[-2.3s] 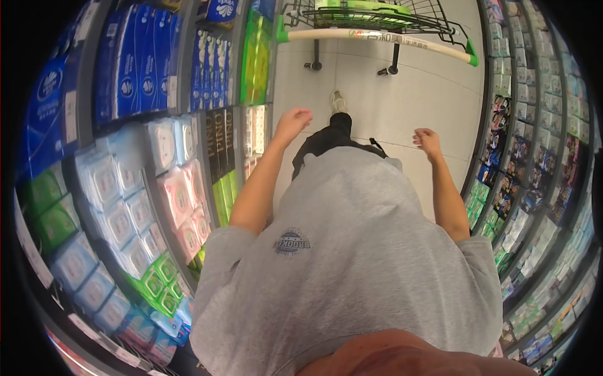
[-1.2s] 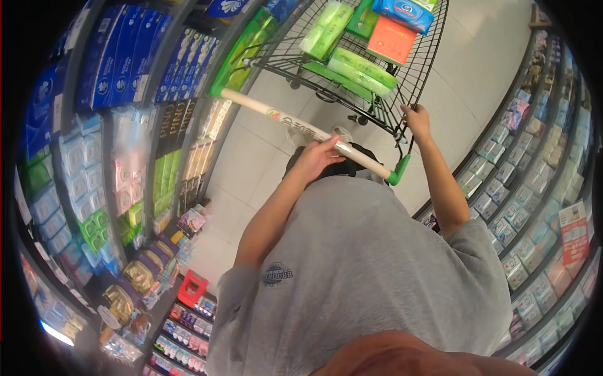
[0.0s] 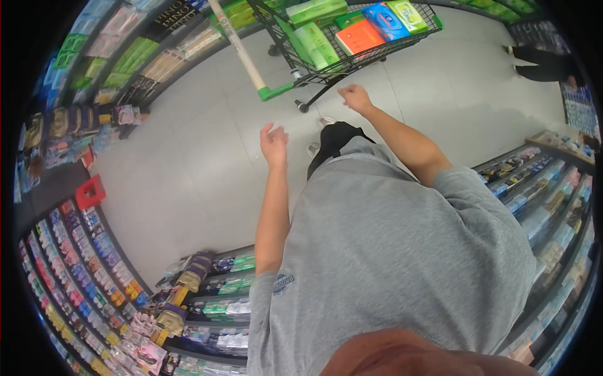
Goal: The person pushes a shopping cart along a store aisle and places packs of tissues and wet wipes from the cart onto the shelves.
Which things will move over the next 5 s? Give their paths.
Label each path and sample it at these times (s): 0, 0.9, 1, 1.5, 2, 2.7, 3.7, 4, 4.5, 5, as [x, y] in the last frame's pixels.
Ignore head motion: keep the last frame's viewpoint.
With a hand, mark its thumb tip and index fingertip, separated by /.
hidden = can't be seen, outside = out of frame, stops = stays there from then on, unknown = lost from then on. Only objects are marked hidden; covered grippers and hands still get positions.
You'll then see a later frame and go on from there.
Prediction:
lime-green wet wipes pack: [408, 15] [408, 15] [408, 15] [408, 15] [408, 15] [407, 13] [411, 9] outside outside [378, 120]
left hand: [281, 129]/[273, 126] [362, 157]/[357, 156] [379, 150]/[371, 148] [363, 136]/[361, 142] [414, 35]/[405, 33] [410, 8]/outside [414, 1]/outside outside outside [369, 147]/[355, 139]
right hand: [337, 89]/[343, 95] [444, 141]/[446, 145] [453, 148]/[456, 153] [459, 112]/[457, 115] [448, 42]/[446, 43] [416, 26]/[417, 26] [424, 17]/[416, 20] outside outside [381, 89]/[365, 93]

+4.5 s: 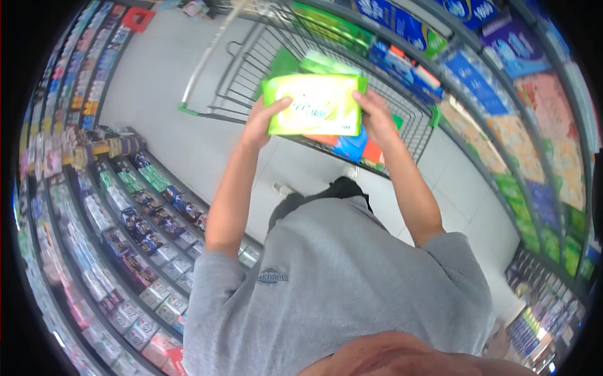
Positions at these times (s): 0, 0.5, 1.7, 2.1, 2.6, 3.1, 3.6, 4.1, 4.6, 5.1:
lime-green wet wipes pack: [315, 105] [180, 183] [120, 82] [132, 49] [137, 11] outside outside outside stops
left hand: [289, 101]/[291, 91] [161, 189]/[170, 179] [110, 86]/[118, 85] [123, 51]/[131, 51] [130, 11]/[137, 8] outside outside outside stops
right hand: [351, 93]/[349, 88] [176, 171]/[186, 163] [120, 65]/[126, 69] [132, 36]/[139, 40] [137, 4]/outside outside outside outside stops

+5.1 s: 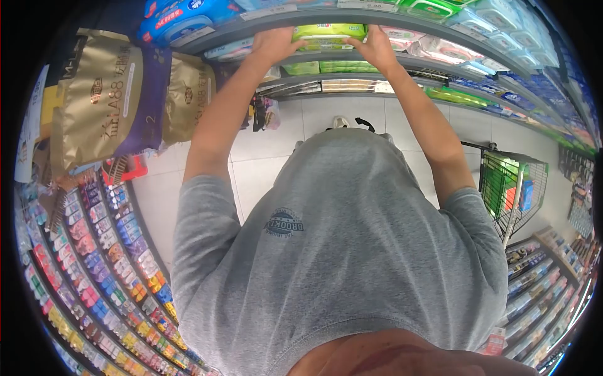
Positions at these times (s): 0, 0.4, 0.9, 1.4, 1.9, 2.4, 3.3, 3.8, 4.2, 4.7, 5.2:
left hand: [305, 42]/[296, 19] [298, 43]/[288, 28] [303, 32]/[292, 14] [302, 31]/[294, 7] [303, 30]/[292, 12] [310, 35]/[292, 14] [311, 28]/[299, 7] [308, 29]/[293, 7] [311, 29]/[295, 7] [316, 28]/[309, 7] [303, 112]/[298, 97]
right hand: [345, 38]/[361, 18] [345, 39]/[357, 17] [344, 34]/[356, 25] [347, 35]/[352, 29] [349, 35]/[357, 34] [360, 40]/[372, 35] [353, 32]/[359, 19] [350, 28]/[348, 13] [352, 29]/[353, 14] [350, 36]/[357, 27] [366, 103]/[373, 91]

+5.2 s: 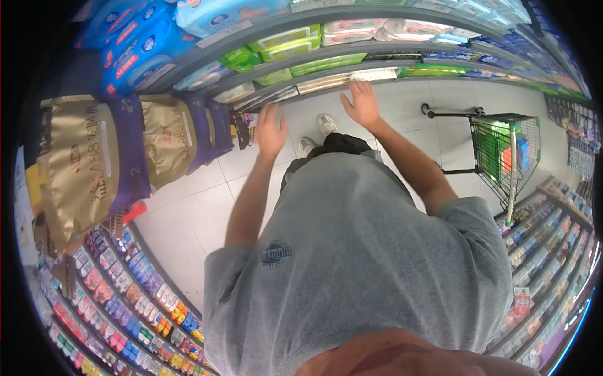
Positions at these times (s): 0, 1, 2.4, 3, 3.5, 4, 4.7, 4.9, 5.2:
blue wet wipes pack: [522, 153] [522, 153] [522, 153] [522, 153] [522, 150] [514, 146] [524, 154] [528, 169] [524, 198]
left hand: [284, 123]/[275, 110] [333, 127]/[331, 128] [491, 246]/[490, 242] [528, 201]/[527, 198] [525, 158]/[520, 152] [527, 149]/[519, 140] [539, 160]/[533, 154] [543, 177]/[536, 169] [538, 219]/[532, 210]
right hand: [344, 100]/[349, 88] [399, 180]/[401, 175] [476, 248]/[474, 248] [511, 212]/[510, 211] [528, 166]/[532, 162] [521, 162]/[528, 154] [535, 170]/[540, 158] [539, 185]/[545, 171] [542, 203]/[540, 187]

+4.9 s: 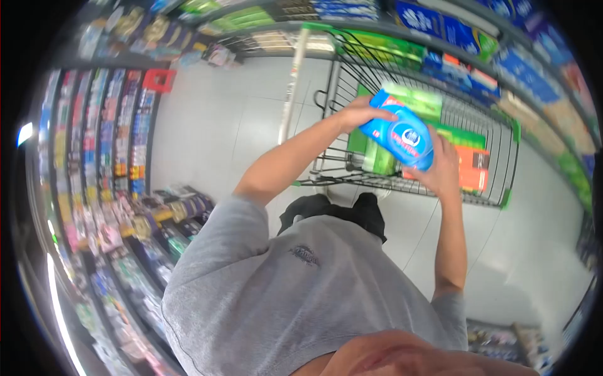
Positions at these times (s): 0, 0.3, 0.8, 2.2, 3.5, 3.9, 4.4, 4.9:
blue wet wipes pack: [399, 132] [312, 149] [210, 183] [155, 42] outside outside stops
left hand: [396, 119]/[394, 110] [269, 148]/[277, 132] [186, 191]/[197, 179] [141, 46]/[147, 44] [135, 4]/[137, 2] [141, 4]/[143, 1] stops
right hand: [411, 164]/[432, 127] [342, 156]/[362, 125] [201, 186]/[213, 176] [151, 33]/[159, 30] outside outside outside outside

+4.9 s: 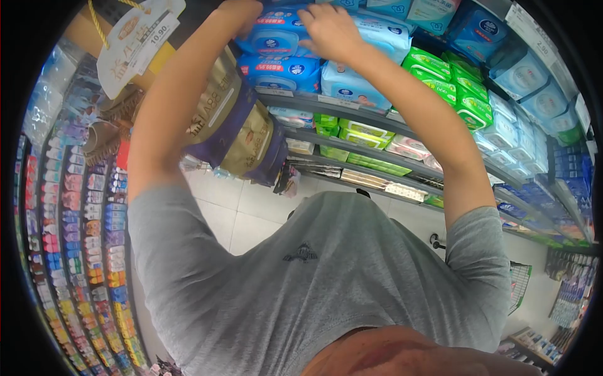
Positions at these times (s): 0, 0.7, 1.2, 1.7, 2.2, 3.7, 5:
black wire shopping cart with green trim: [518, 285] [518, 285] [518, 285] [518, 285] [518, 285] [518, 285] [501, 313]
left hand: [239, 34]/[242, 27] [302, 75]/[303, 64] [263, 267]/[262, 270] [320, 207]/[317, 211] [282, 238]/[280, 240] [446, 320]/[444, 317] [485, 313]/[478, 316]
right hand: [306, 45]/[305, 17] [305, 109]/[306, 91] [403, 241]/[405, 245] [346, 213]/[350, 211] [384, 281]/[384, 282] [434, 363]/[439, 363] outside/[430, 375]

